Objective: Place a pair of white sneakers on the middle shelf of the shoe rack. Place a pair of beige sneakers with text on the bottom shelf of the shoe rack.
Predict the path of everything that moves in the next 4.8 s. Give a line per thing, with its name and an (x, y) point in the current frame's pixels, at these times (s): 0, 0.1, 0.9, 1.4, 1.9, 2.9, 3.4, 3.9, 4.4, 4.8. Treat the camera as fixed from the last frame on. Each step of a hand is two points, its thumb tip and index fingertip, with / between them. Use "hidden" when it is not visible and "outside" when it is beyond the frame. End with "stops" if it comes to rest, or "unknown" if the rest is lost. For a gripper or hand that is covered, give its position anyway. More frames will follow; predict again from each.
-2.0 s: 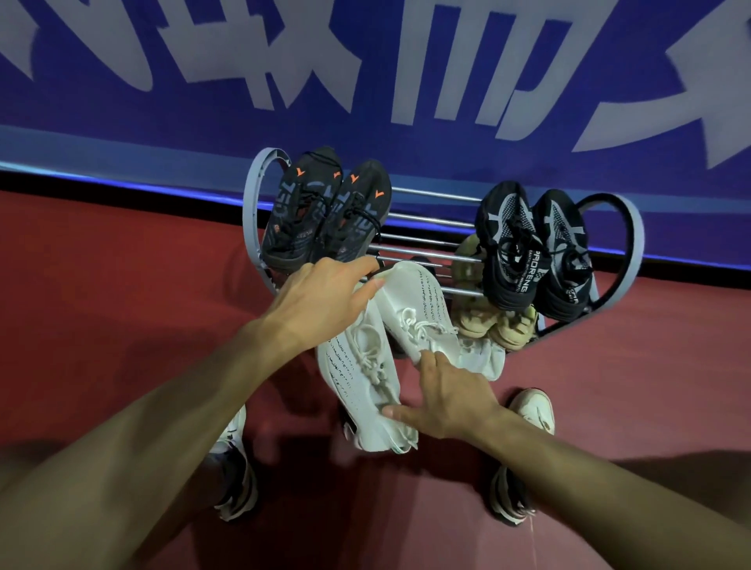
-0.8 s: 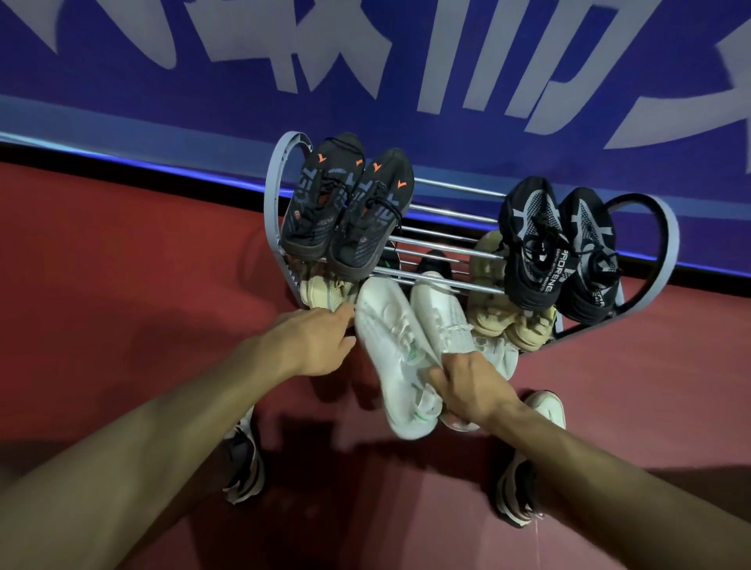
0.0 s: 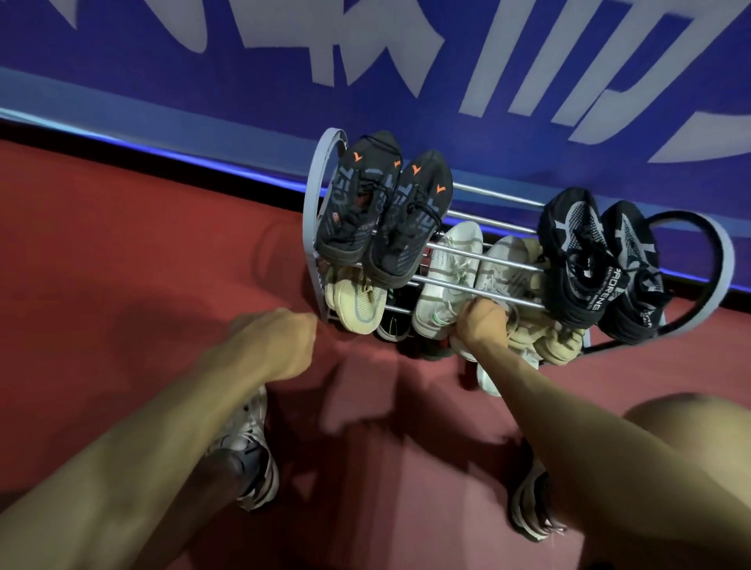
white knit sneaker with green heel stripe: (495, 288) (496, 290) (485, 299) stops
beige sneaker with text: (363, 300) (363, 300) (359, 301) (375, 309) (413, 345) (416, 405) (385, 406) (392, 360) (381, 310) (404, 292)
left hand: (309, 331)/(306, 337) (305, 331)/(298, 336) (300, 336)/(288, 343) (305, 328)/(296, 326) (368, 352)/(374, 302) (380, 405)/(374, 380) (365, 386)/(342, 392) (372, 347)/(353, 370) (280, 343)/(277, 361) (281, 346)/(284, 363)
right hand: (462, 305)/(464, 300) (461, 315)/(460, 316) (365, 314)/(379, 329) (390, 334)/(389, 345) (454, 367)/(453, 381) (469, 370)/(464, 382) (458, 360)/(463, 345) (393, 402)/(390, 412) (378, 332)/(379, 343) (405, 294)/(405, 318)

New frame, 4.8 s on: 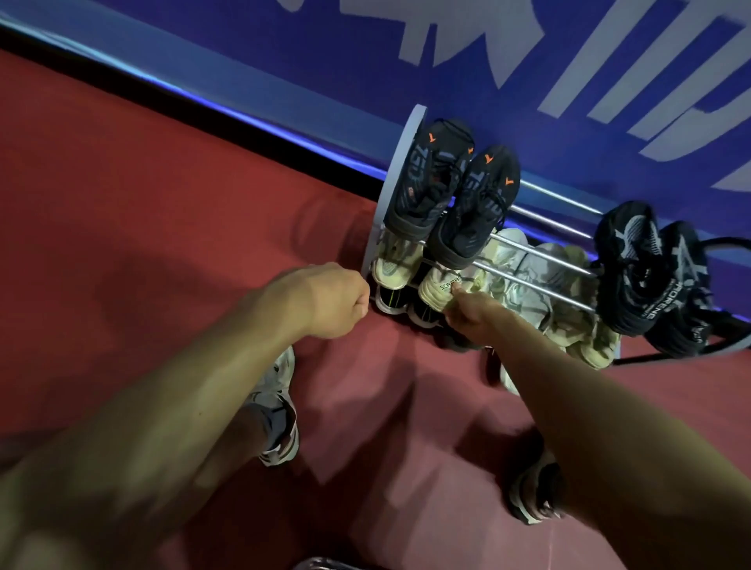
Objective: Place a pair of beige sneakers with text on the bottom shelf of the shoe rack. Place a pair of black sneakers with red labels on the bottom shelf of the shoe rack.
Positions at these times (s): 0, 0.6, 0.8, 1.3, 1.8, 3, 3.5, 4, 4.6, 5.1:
beige sneaker with text: (398, 260) (398, 260) (398, 260) (398, 259) (394, 279) (432, 309) (414, 348) (401, 339) (391, 261) (392, 271)
left hand: (357, 304)/(357, 321) (377, 307)/(364, 317) (373, 297)/(360, 303) (363, 283)/(351, 282) (337, 316)/(360, 263) (432, 329)/(450, 256) (383, 359)/(412, 281) (365, 332)/(355, 306) (356, 332)/(352, 305) (382, 348)/(380, 309)
right hand: (454, 281)/(452, 304) (415, 321)/(422, 289) (388, 311)/(384, 303) (379, 310)/(383, 277) (411, 342)/(388, 303) (465, 385)/(469, 346) (472, 421)/(468, 409) (412, 416)/(404, 372) (381, 300)/(373, 294) (451, 411)/(450, 393)

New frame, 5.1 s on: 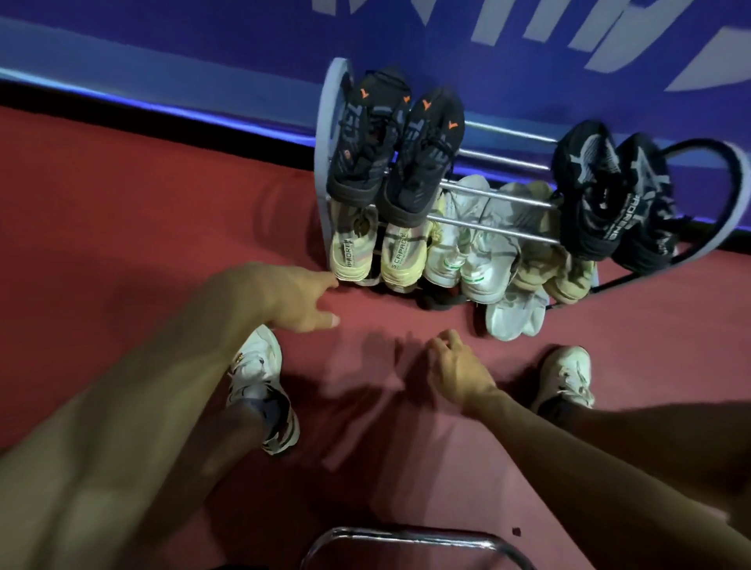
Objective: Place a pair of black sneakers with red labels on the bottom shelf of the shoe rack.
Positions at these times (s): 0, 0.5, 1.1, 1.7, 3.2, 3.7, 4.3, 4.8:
left hand: (342, 320)/(338, 282) (432, 313)/(433, 291) (433, 337)/(431, 324) (450, 340)/(451, 303) (439, 325)/(436, 308) (442, 299)/(435, 293) (435, 344)/(455, 323) (467, 352)/(485, 335)
right hand: (436, 369)/(434, 352) (469, 325)/(468, 307) (488, 325)/(476, 314) (478, 328)/(482, 319) (469, 325)/(474, 315) (467, 312)/(471, 307) (508, 339)/(530, 325) (519, 322)/(529, 326)

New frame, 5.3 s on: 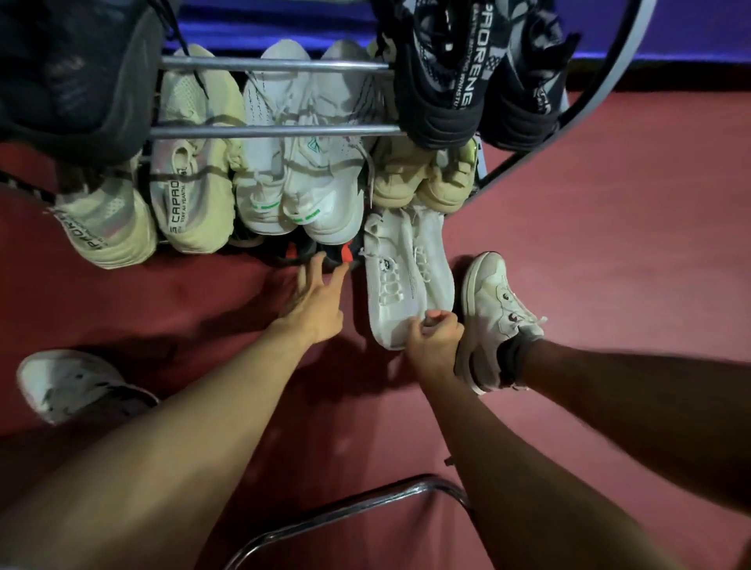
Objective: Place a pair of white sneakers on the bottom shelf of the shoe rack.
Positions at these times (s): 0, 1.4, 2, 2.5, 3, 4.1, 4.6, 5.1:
white sneaker with small dark logo: (393, 280) (451, 306) (451, 291) (450, 291) (369, 301) hidden (389, 284) (401, 243)
plain white lace-up sneaker: (432, 264) (435, 253) (411, 285) (396, 314) (396, 314) (395, 325) (434, 279) (439, 239)
left hand: (333, 313)/(342, 262) (389, 311)/(408, 278) (383, 343)/(395, 325) (356, 359)/(364, 324) (313, 350)/(306, 342) unknown
right hand: (418, 321)/(429, 319) (482, 252)/(463, 220) (431, 350)/(434, 329) (437, 332)/(439, 328) (357, 367)/(360, 363) (386, 357)/(382, 360) (418, 344)/(405, 333) (433, 274)/(428, 263)

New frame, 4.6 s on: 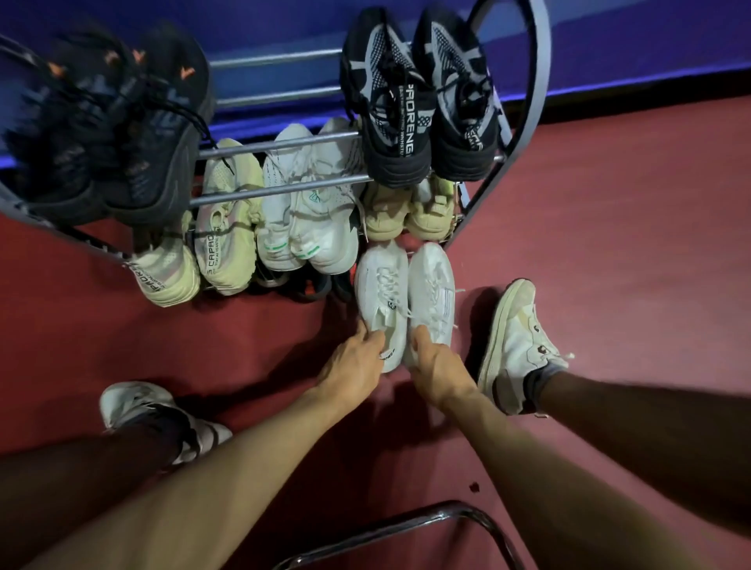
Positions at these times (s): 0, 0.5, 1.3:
white sneaker with small dark logo: (383, 303) (391, 268) (391, 248)
plain white lace-up sneaker: (432, 300) (433, 264) (423, 253)
left hand: (372, 355)/(374, 349) (389, 298)/(386, 294) (402, 302)/(389, 248)
right hand: (422, 361)/(409, 351) (430, 295)/(424, 285) (418, 285)/(410, 265)

